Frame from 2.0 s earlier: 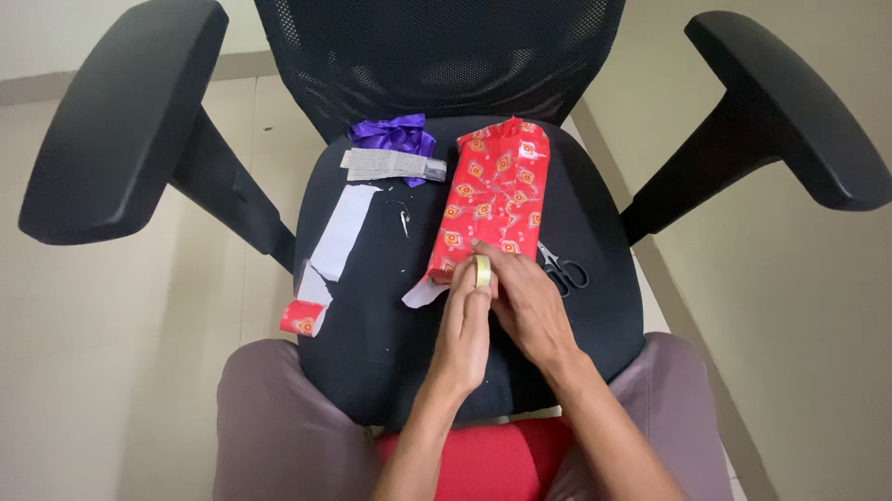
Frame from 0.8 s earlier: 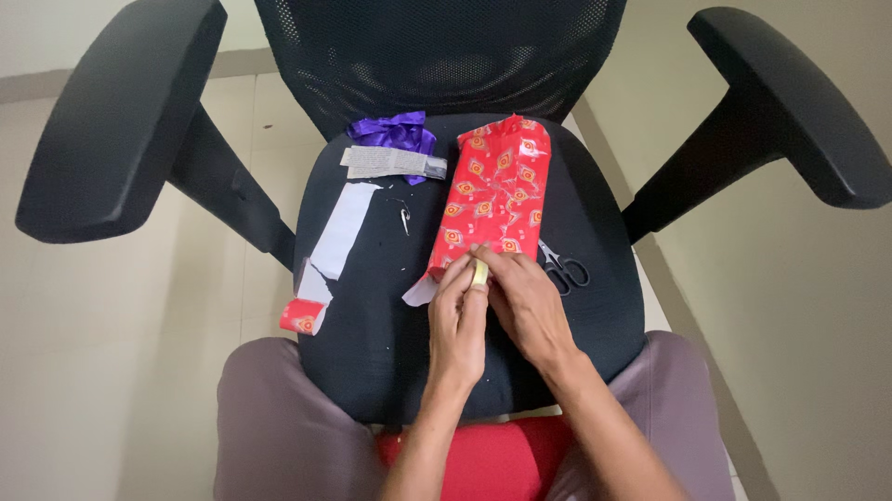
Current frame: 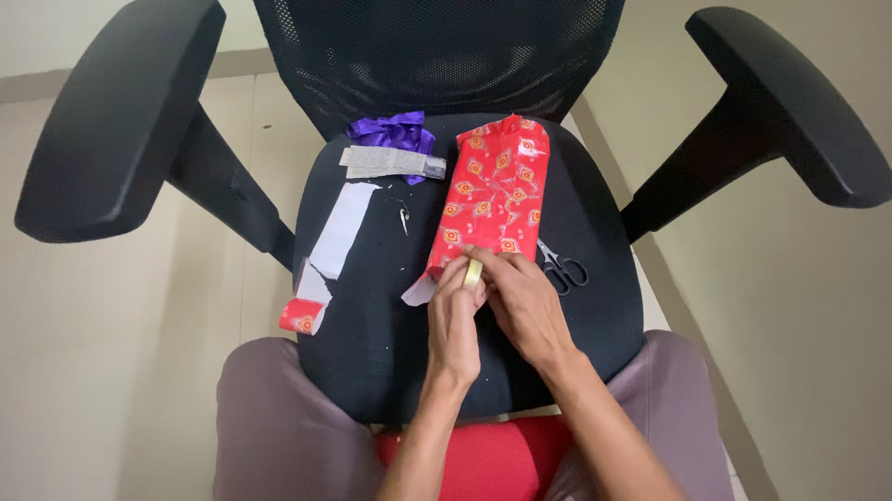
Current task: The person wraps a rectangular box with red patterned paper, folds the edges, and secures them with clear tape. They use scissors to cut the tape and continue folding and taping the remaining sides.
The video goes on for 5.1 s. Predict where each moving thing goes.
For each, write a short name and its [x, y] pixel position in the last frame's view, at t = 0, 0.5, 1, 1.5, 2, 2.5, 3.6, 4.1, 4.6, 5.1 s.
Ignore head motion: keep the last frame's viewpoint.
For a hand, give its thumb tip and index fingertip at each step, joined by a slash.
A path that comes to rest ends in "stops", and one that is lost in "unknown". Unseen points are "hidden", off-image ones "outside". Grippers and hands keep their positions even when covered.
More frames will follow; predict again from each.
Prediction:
roll of clear tape: [472, 274] [472, 272] [476, 275] [472, 278] [480, 270] [459, 279] [451, 287] stops
left hand: [467, 283]/[488, 270] [469, 275]/[487, 271] [470, 285]/[492, 265] [465, 288]/[492, 255] [477, 270]/[498, 266] [484, 287]/[479, 278] [478, 291]/[471, 280] [474, 293]/[477, 277] stops
right hand: [486, 291]/[475, 246] [488, 289]/[473, 249] [487, 289]/[483, 245] [493, 292]/[470, 250] [498, 292]/[479, 246] [489, 283]/[492, 247] [488, 286]/[487, 274] [477, 296]/[480, 286] [483, 293]/[486, 295] [480, 294]/[487, 296]

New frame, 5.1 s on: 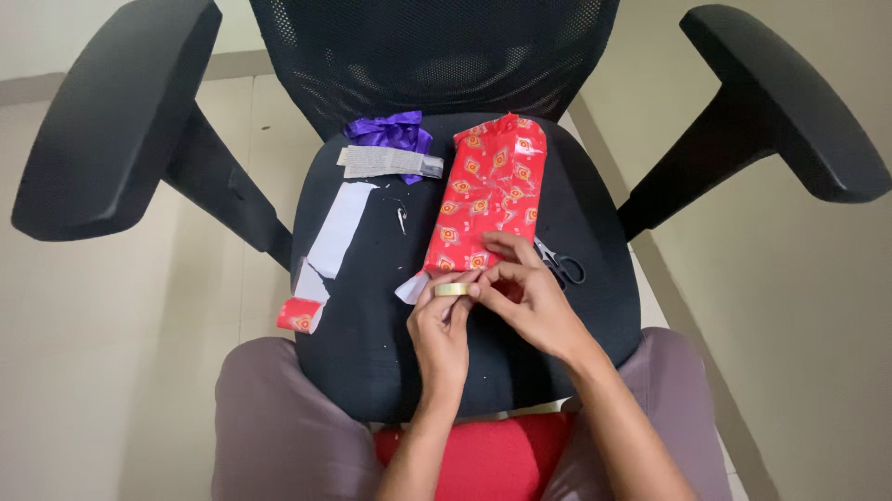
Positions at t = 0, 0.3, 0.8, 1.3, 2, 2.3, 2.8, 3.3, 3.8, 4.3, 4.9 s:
roll of clear tape: [450, 291] [456, 288] [462, 283] [468, 277] [471, 283] [462, 286] [469, 286] [473, 288] [473, 294] stops
left hand: [474, 289]/[476, 272] [476, 295]/[476, 277] [476, 299]/[472, 277] [470, 294]/[471, 273] [460, 297]/[459, 283] [467, 298]/[466, 293] [470, 301]/[472, 293] [456, 298]/[456, 280] [477, 301]/[474, 311] [480, 305]/[474, 318] [474, 299]/[474, 310]
right hand: [477, 292]/[484, 294] [480, 290]/[483, 290] [485, 276]/[487, 279] [481, 293]/[492, 275] [486, 283]/[487, 268] [490, 283]/[480, 272] [480, 278]/[475, 264] [487, 277]/[485, 273] [483, 277]/[481, 268] [480, 266]/[483, 256] [478, 259]/[482, 256]

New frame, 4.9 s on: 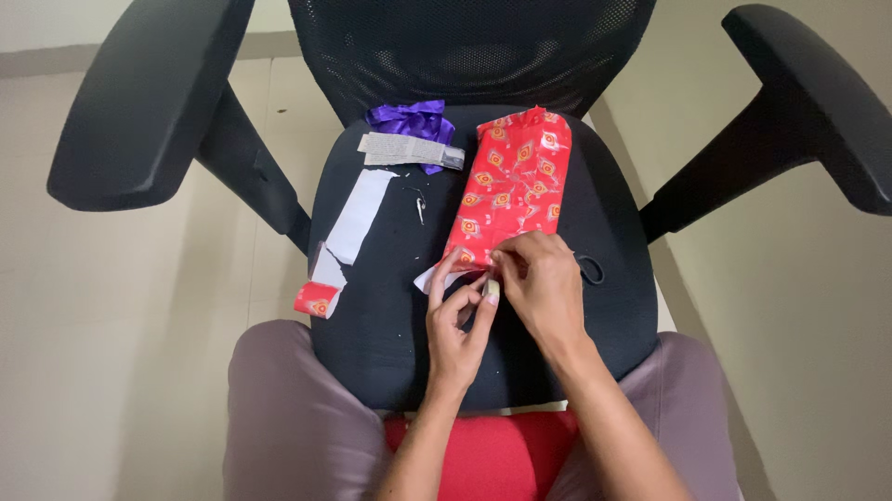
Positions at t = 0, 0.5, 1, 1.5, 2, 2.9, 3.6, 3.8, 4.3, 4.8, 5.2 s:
left hand: [492, 294]/[491, 305] [490, 294]/[488, 308] [488, 293]/[489, 305] [493, 294]/[488, 301] [491, 300]/[489, 301] [492, 297]/[483, 311] [493, 280]/[482, 303] [492, 278]/[482, 303] [493, 275]/[480, 293] [492, 276]/[481, 276] [498, 293]/[481, 276]
right hand: [497, 254]/[502, 251] [498, 245]/[511, 244] [509, 294]/[510, 251] [501, 278]/[512, 261] [503, 278]/[501, 261] [501, 279]/[500, 260] [500, 280]/[500, 261] [500, 280]/[500, 261] [508, 285]/[500, 259] [507, 284]/[499, 258] [495, 283]/[503, 260]

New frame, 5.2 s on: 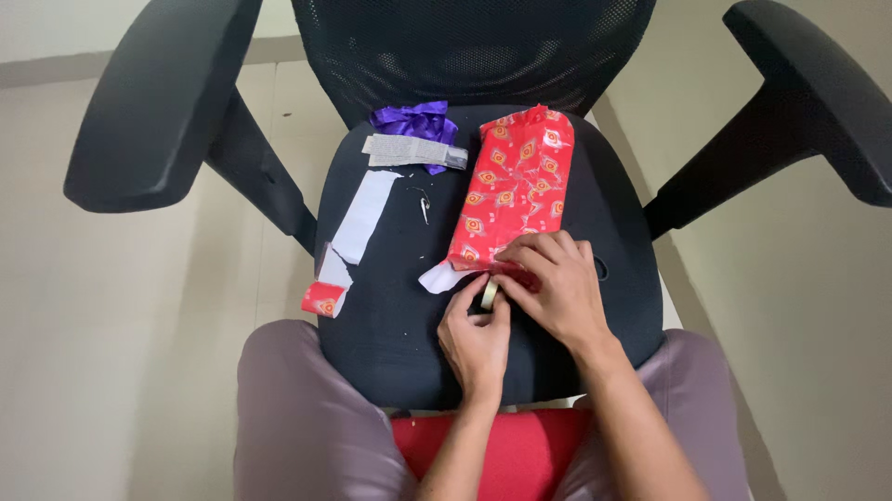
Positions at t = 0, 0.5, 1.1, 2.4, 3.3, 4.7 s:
black-handled scissors: [601, 269] [601, 269] [601, 269] [601, 269] [603, 249] [520, 297]
left hand: [501, 292]/[485, 275] [500, 294]/[488, 290] [505, 296]/[488, 287] [503, 302]/[480, 269] [492, 300]/[477, 266] [489, 305]/[477, 266]
right hand: [498, 282]/[506, 259] [497, 275]/[504, 256] [496, 278]/[503, 255] [575, 240]/[571, 232] [599, 263]/[611, 256] [525, 313]/[552, 316]

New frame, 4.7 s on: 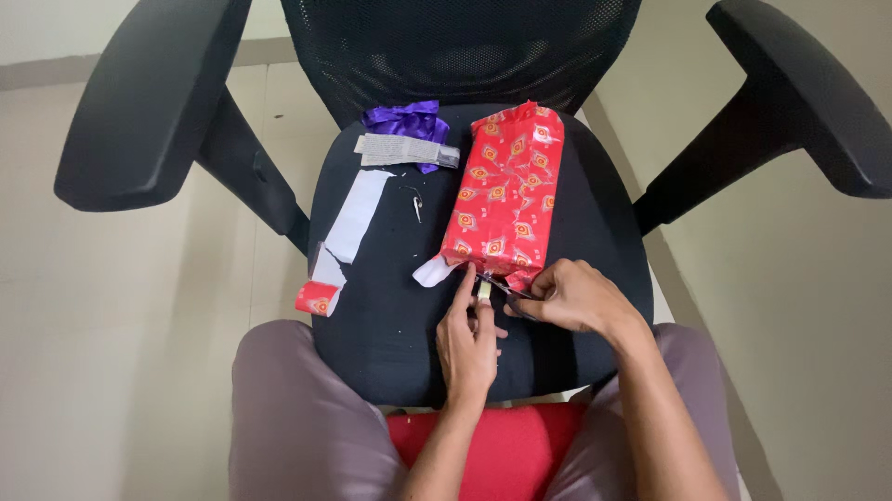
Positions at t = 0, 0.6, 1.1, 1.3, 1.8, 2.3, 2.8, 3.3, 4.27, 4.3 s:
black-handled scissors: [510, 292] [512, 292] [510, 297] [510, 293] [510, 293] [506, 290] [510, 286] [530, 312] [579, 259] [580, 259]
left hand: [484, 302]/[472, 264] [486, 307]/[471, 263] [487, 303]/[469, 262] [483, 305]/[467, 262] [484, 306]/[466, 262] [483, 306]/[465, 262] [485, 310]/[461, 263] [488, 313]/[477, 268] [493, 302]/[493, 290] [494, 300]/[495, 290]
right hand: [520, 310]/[547, 313] [514, 312]/[543, 310] [511, 315]/[544, 307] [508, 315]/[544, 311] [508, 312]/[537, 303] [501, 314]/[536, 294] [517, 307]/[538, 286] [536, 340]/[557, 316] [576, 280]/[595, 282] [575, 281]/[595, 280]

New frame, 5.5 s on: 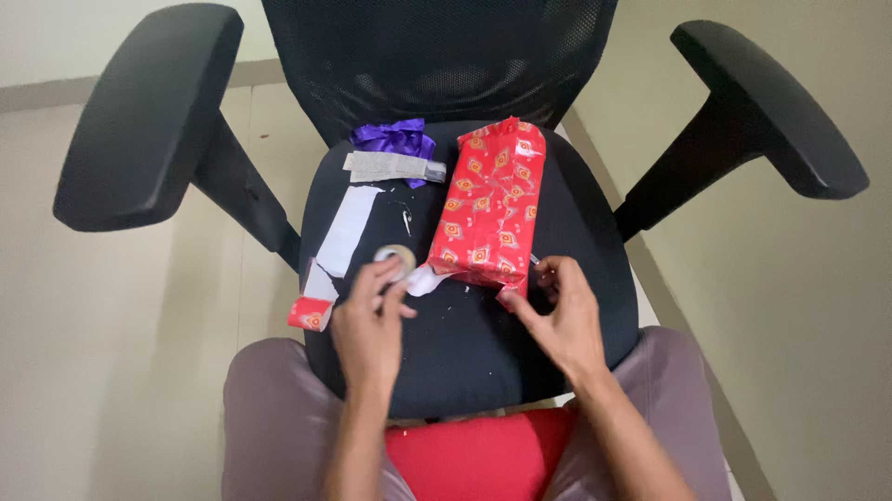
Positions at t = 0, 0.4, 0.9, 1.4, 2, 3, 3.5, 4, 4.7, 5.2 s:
box wrapped in red patterned paper: [492, 203] [492, 203] [492, 203] [490, 206] [489, 213] [502, 226] [501, 224] [498, 222] stops
roll of clear tape: [394, 262] [370, 291] [378, 289] stops
left hand: [402, 285]/[395, 266] [383, 304]/[374, 290] [445, 302]/[393, 252] [437, 277]/[423, 264] [434, 267]/[425, 256] [453, 237]/[425, 210] [446, 222]/[429, 182] [449, 221]/[447, 173] [480, 225]/[477, 167] [472, 205]/[471, 168]
right hand: [504, 295]/[542, 270] [502, 304]/[537, 266] [488, 306]/[540, 272] [515, 298]/[546, 266] [533, 285]/[577, 256] [536, 227]/[585, 187] [565, 216]/[580, 187] [537, 229]/[562, 169] [507, 232]/[544, 165] [541, 210]/[546, 164]

